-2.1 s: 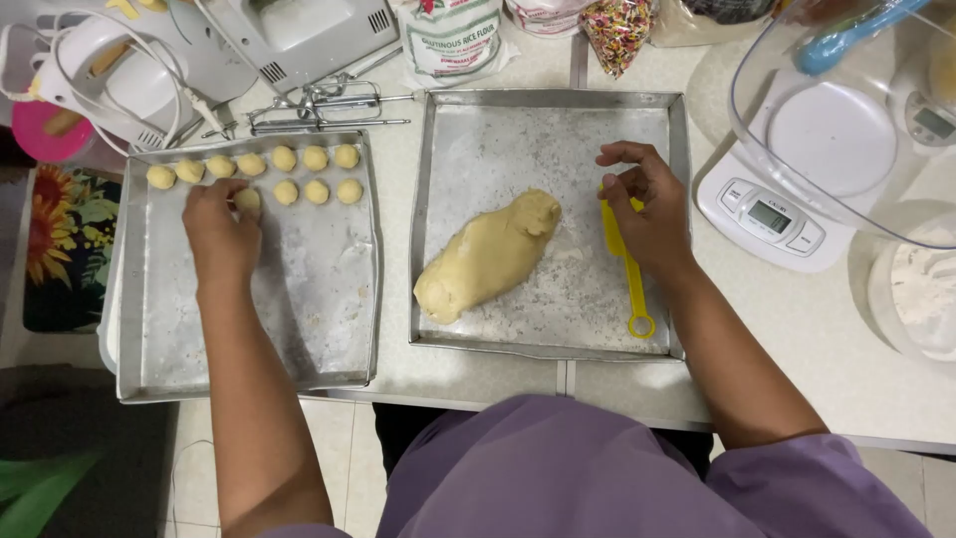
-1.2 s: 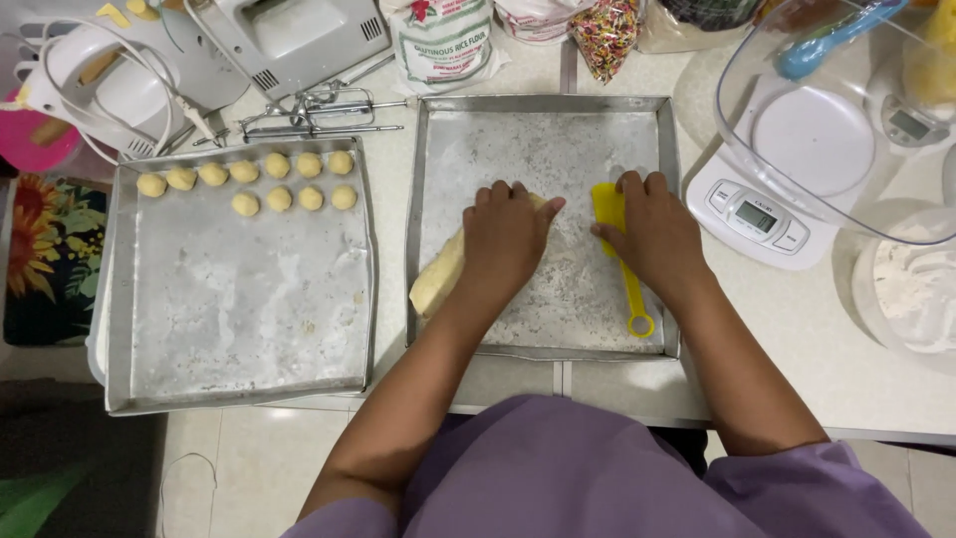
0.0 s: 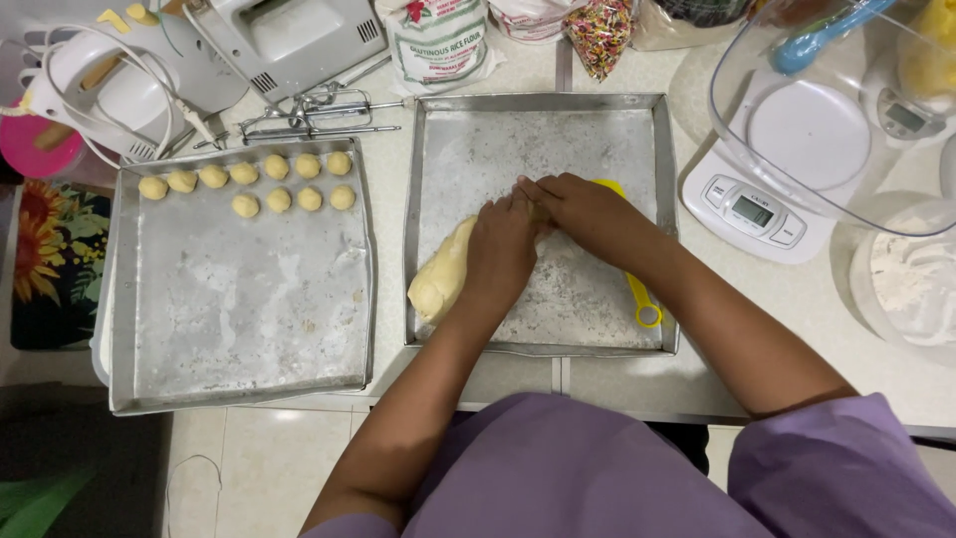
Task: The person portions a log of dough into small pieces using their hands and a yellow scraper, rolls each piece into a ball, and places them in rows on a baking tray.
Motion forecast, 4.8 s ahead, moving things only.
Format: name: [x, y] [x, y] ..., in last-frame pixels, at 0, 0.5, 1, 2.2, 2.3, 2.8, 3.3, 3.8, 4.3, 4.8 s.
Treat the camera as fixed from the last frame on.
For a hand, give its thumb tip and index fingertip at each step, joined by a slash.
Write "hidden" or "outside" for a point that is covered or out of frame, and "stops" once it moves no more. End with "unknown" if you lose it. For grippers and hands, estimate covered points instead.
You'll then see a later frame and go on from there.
yellow plastic scraper: [624, 254] [624, 254] [624, 254] [624, 254] [624, 254] [623, 251] [619, 219] [586, 227] [571, 217] [561, 211]
left hand: [529, 229]/[516, 198] [521, 227]/[524, 203] [551, 233]/[519, 176] [563, 235]/[534, 184] [560, 219]/[532, 186] [550, 216]/[541, 189] [563, 220]/[545, 204] [559, 226]/[546, 211] [553, 221]/[542, 216] [549, 222]/[543, 214]
right hand: [550, 224]/[530, 198] [549, 209]/[538, 198] [562, 208]/[542, 203] [554, 214]/[552, 201] [564, 217]/[547, 194] [611, 217]/[631, 186] [605, 187]/[610, 165] [574, 204]/[569, 197] [559, 185]/[551, 196] [539, 170]/[547, 190]

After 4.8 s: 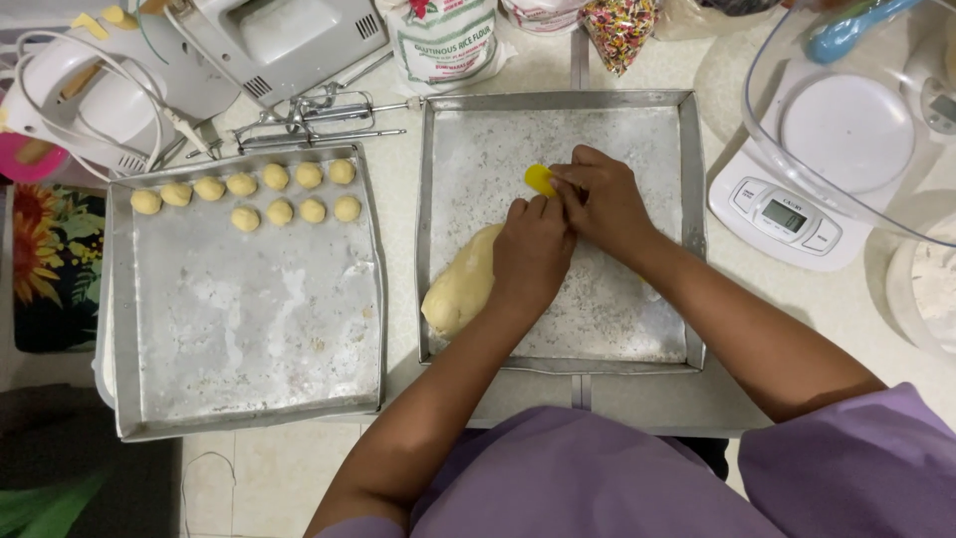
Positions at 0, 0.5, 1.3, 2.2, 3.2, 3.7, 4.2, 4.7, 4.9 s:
yellow plastic scraper: [580, 223] [599, 253] [595, 246] [646, 241] stops
small piece of dough: hidden hidden hidden [569, 207] [592, 178] [610, 176] [612, 189] [594, 185] [598, 187]
left hand: [564, 230]/[558, 222] [558, 223]/[552, 210] [565, 227]/[553, 213] [530, 194]/[524, 196] [600, 187]/[592, 159] [601, 190]/[598, 169] [602, 195]/[602, 183] [604, 188]/[597, 172] [603, 191]/[597, 182]
right hand: [554, 174]/[562, 197] [580, 203]/[578, 219] [568, 198]/[567, 210] [573, 223]/[570, 198] [589, 192]/[586, 170] [612, 168]/[609, 144] [591, 202]/[602, 171] [595, 191]/[604, 156] [597, 184]/[600, 172]

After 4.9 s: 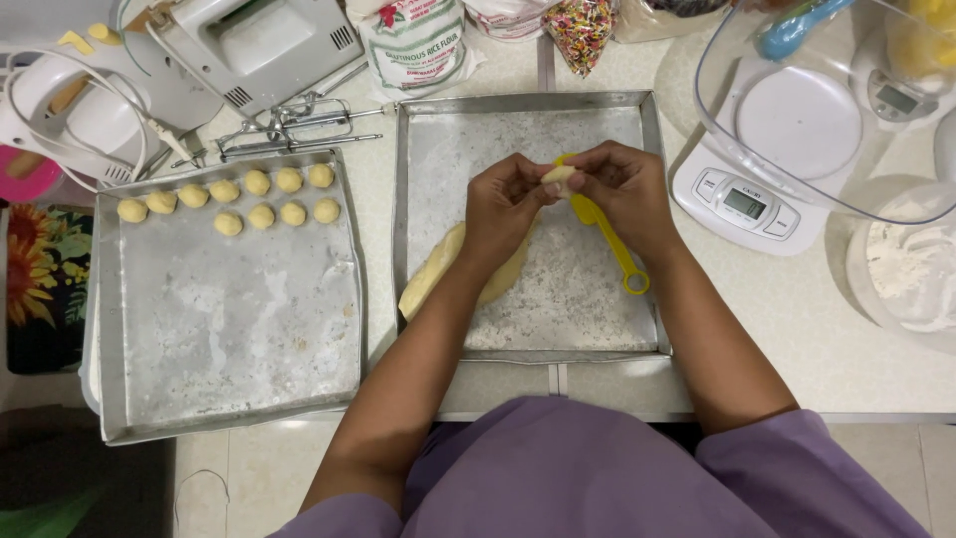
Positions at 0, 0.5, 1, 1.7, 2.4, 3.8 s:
left hand: [563, 181]/[558, 173] [545, 170]/[539, 169] [562, 178]/[550, 167] [566, 181]/[560, 165] [562, 182]/[555, 167] [549, 172]/[552, 169]
right hand: [558, 175]/[560, 163] [555, 188]/[562, 148] [559, 183]/[551, 153] [563, 178]/[556, 155] [566, 170]/[569, 132] [559, 176]/[553, 159]

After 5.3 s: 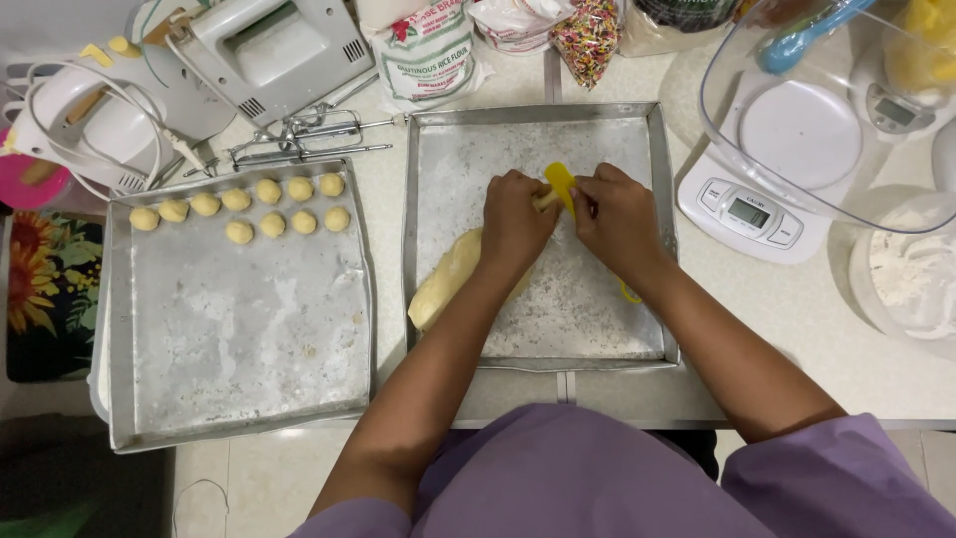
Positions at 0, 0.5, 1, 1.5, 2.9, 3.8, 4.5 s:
yellow plastic scraper: [589, 226] [572, 203] [596, 231] stops
small piece of dough: [548, 199] [541, 197] [570, 184] [811, 133] stops
left hand: [553, 205]/[547, 192] [554, 198]/[546, 193] [588, 200]/[572, 173] [566, 194]/[565, 161] [548, 184]/[552, 161] stops
right hand: [577, 191]/[573, 194] [560, 169]/[560, 176] [570, 180]/[565, 165] [817, 127]/[830, 120] [618, 203]/[607, 204] [616, 195]/[595, 192] [614, 185]/[592, 186]

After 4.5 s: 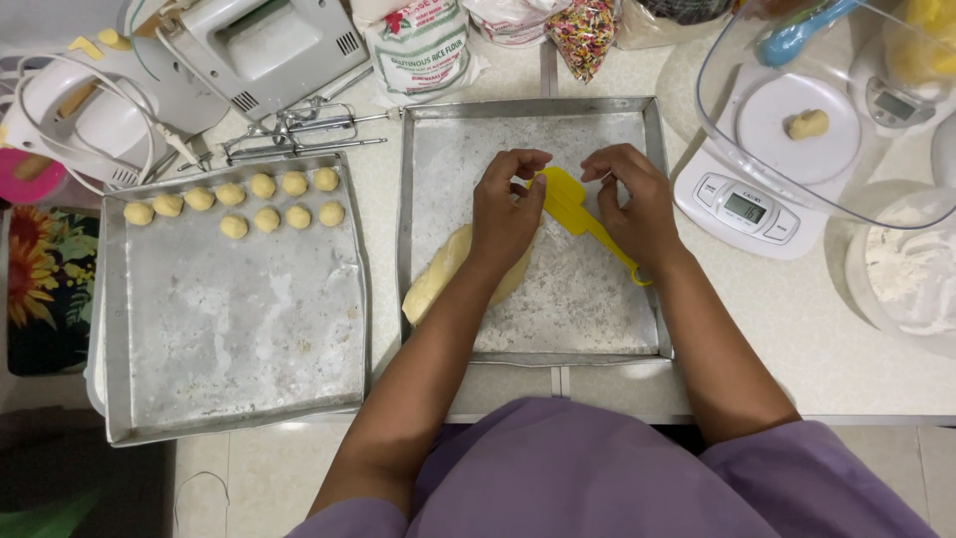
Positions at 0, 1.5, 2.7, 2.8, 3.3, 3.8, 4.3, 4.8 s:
yellow plastic scraper: [589, 223] [589, 223] [584, 192] [581, 190] [600, 215] stops
small piece of dough: [807, 124] [555, 170] [557, 193] [557, 193] [561, 177] [836, 112] [810, 116] [810, 116]
left hand: [541, 176]/[547, 159] [552, 170]/[550, 150] [559, 197]/[564, 184] [558, 202]/[563, 189] [567, 185]/[552, 169] [562, 189]/[557, 154] [548, 182]/[553, 163] [542, 180]/[551, 163]
right hand: [609, 178]/[586, 178] [588, 189]/[590, 140] [577, 178]/[570, 177] [574, 173]/[565, 175] [583, 161]/[582, 146] [828, 104]/[838, 97] [648, 133]/[645, 126] [584, 180]/[576, 175]

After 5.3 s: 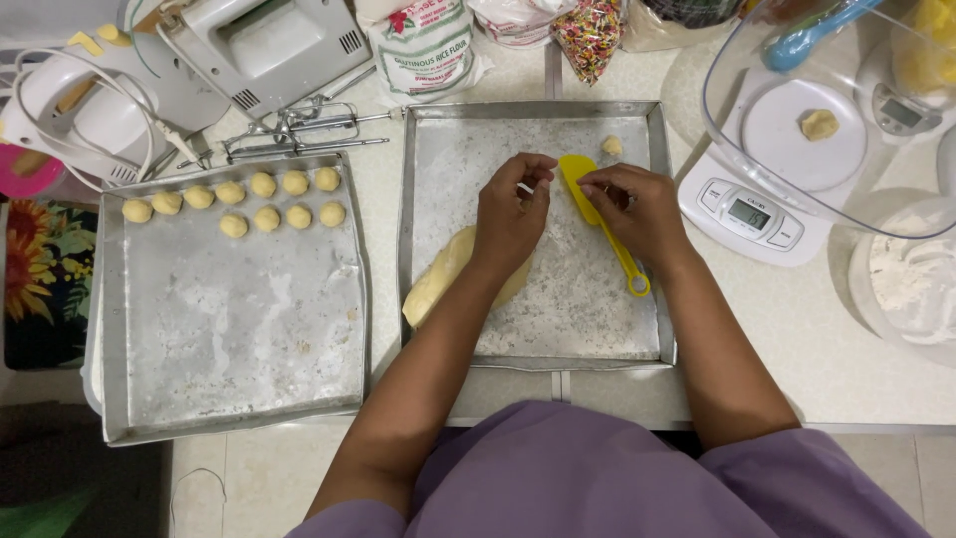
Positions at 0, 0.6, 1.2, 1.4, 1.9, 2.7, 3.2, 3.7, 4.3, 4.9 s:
yellow plastic scraper: [602, 220] [602, 220] [602, 220] [602, 220] [607, 218] [580, 263] stops
left hand: [542, 182]/[553, 167] [542, 184]/[553, 167] [542, 185]/[553, 167] [542, 184]/[553, 169] [542, 184]/[555, 166] [523, 171]/[531, 148] [527, 175]/[534, 150] stops
right hand: [587, 184]/[580, 180] [779, 85]/[769, 69] [842, 79]/[834, 69] [628, 177]/[616, 161] [588, 209]/[594, 145] [582, 191]/[575, 185] [688, 122]/[686, 103] [838, 114]/[836, 102] [809, 120]/[816, 114] [573, 177]/[562, 171]

